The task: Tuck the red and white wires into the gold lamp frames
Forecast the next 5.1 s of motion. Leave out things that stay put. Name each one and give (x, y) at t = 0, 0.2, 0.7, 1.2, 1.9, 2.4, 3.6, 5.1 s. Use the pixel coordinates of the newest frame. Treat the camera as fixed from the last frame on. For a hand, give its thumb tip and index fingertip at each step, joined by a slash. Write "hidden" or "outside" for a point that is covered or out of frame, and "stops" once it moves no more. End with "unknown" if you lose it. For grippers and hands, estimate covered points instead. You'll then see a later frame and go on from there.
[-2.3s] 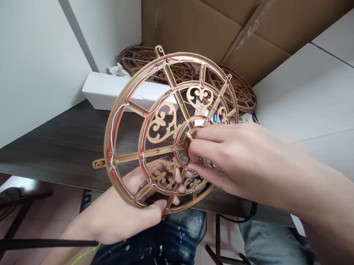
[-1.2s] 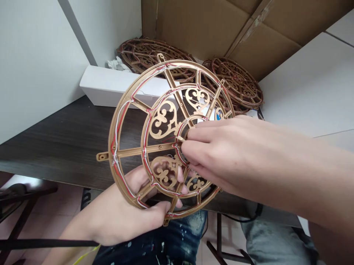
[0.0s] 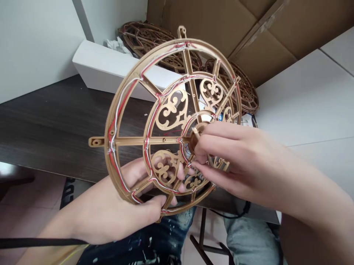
gold round lamp frame with wires: (185, 132) (188, 128) (181, 132) (183, 125) (181, 123) (181, 121) (179, 123) (177, 125)
thin wooden stick: (197, 134) (224, 131) (217, 151) (218, 153) (211, 155) (213, 162) (206, 137) (190, 142)
left hand: (172, 201)/(186, 166) (178, 196)/(184, 167) (181, 191)/(182, 161) (177, 192)/(182, 155) (176, 189)/(193, 161) (174, 190)/(186, 164) (172, 190)/(183, 171) unknown
right hand: (204, 161)/(210, 169) (215, 163)/(210, 167) (199, 172)/(192, 161) (195, 167)/(194, 160) (193, 166)/(191, 161) (202, 172)/(194, 163) (197, 159)/(193, 159) (200, 154)/(210, 174)

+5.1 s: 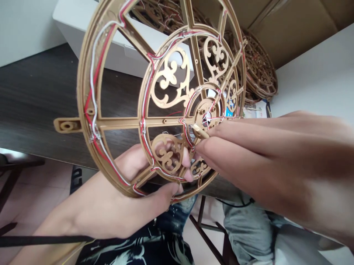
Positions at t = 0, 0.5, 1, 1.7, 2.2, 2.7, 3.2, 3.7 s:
gold round lamp frame with wires: (188, 112) (190, 111) (192, 111) (190, 103) (191, 105) (189, 109) stops
thin wooden stick: (201, 132) (233, 131) (270, 130) (228, 146) (224, 146) (214, 148) (221, 153) (215, 152)

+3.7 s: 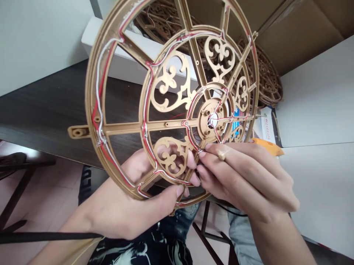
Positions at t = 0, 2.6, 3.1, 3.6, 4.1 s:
gold round lamp frame with wires: (195, 113) (200, 107) (203, 114) (199, 112) (204, 110)
thin wooden stick: (221, 155) (264, 167) (278, 193) (349, 223) (302, 171)
left hand: (184, 182)/(211, 170) (189, 182)/(187, 161) (190, 183)/(184, 160) (184, 181)/(181, 162) (183, 183)/(181, 166)
right hand: (196, 167)/(201, 165) (234, 173)/(236, 168) (267, 180)/(274, 172) (286, 185)/(329, 212) (253, 159)/(304, 145)

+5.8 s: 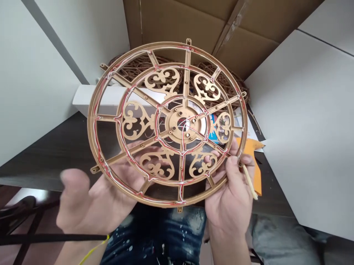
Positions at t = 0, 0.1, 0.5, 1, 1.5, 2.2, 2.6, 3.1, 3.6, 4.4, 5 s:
gold round lamp frame with wires: (177, 124) (176, 123) (178, 123) (185, 116) (179, 118) (186, 126) (185, 128) (185, 131) (184, 132) (185, 134) (185, 136)
thin wooden stick: (249, 180) (246, 183) (241, 183) (243, 182) (284, 181) (217, 130) (215, 131) (208, 135) (203, 135) stops
right hand: (233, 158)/(240, 164) (230, 158)/(237, 165) (223, 160)/(234, 165) (225, 158)/(241, 166) (276, 165)/(283, 167) (195, 149)/(200, 132) (201, 149)/(203, 129) (194, 152)/(196, 135) (197, 151)/(191, 136) (197, 152)/(195, 137) (197, 153)/(192, 138)

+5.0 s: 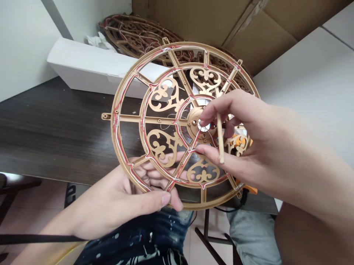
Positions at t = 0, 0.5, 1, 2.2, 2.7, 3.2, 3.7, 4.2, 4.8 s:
gold round lamp frame with wires: (195, 124) (196, 124) (196, 126) (154, 86) (147, 90) (150, 90) stops
thin wooden stick: (220, 127) (220, 128) (215, 133) (169, 91) (159, 130) (166, 127) (163, 123) (165, 122) (162, 120)
left hand: (177, 195)/(180, 209) (178, 195)/(180, 207) (178, 195)/(183, 205) (131, 139)/(148, 118) (106, 145)/(126, 123) (109, 132)/(139, 108) (115, 122)/(142, 110) (114, 122)/(144, 108) (112, 124)/(141, 107)
right hand: (207, 145)/(204, 126) (207, 147)/(204, 127) (207, 148)/(205, 130) (163, 101)/(159, 88) (152, 140)/(145, 123) (163, 137)/(152, 118) (164, 142)/(146, 116) (169, 143)/(149, 112) (169, 143)/(147, 108)

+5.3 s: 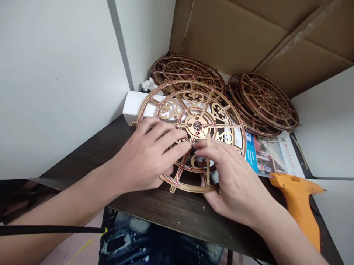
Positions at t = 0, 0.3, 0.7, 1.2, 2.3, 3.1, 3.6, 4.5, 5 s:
gold round lamp frame with wires: (195, 130) (195, 131) (195, 129) (195, 130) (197, 130) (230, 132) (226, 142) (229, 147) (229, 149)
thin wooden stick: (208, 160) (209, 162) (209, 163) (210, 163) (205, 165) (255, 149) (238, 154) (243, 158) (242, 158)
left hand: (166, 155)/(187, 146) (165, 156)/(187, 149) (166, 155)/(187, 148) (165, 155)/(189, 146) (157, 159)/(166, 139) (203, 158)/(200, 123) (205, 170)/(206, 134) (215, 171)/(224, 150) (214, 178)/(218, 141)
right hand: (212, 179)/(195, 154) (210, 180)/(196, 155) (212, 179)/(195, 155) (213, 180)/(196, 156) (209, 179)/(193, 156) (238, 161)/(238, 153) (223, 158)/(224, 155) (224, 163)/(228, 155) (224, 165)/(226, 155)

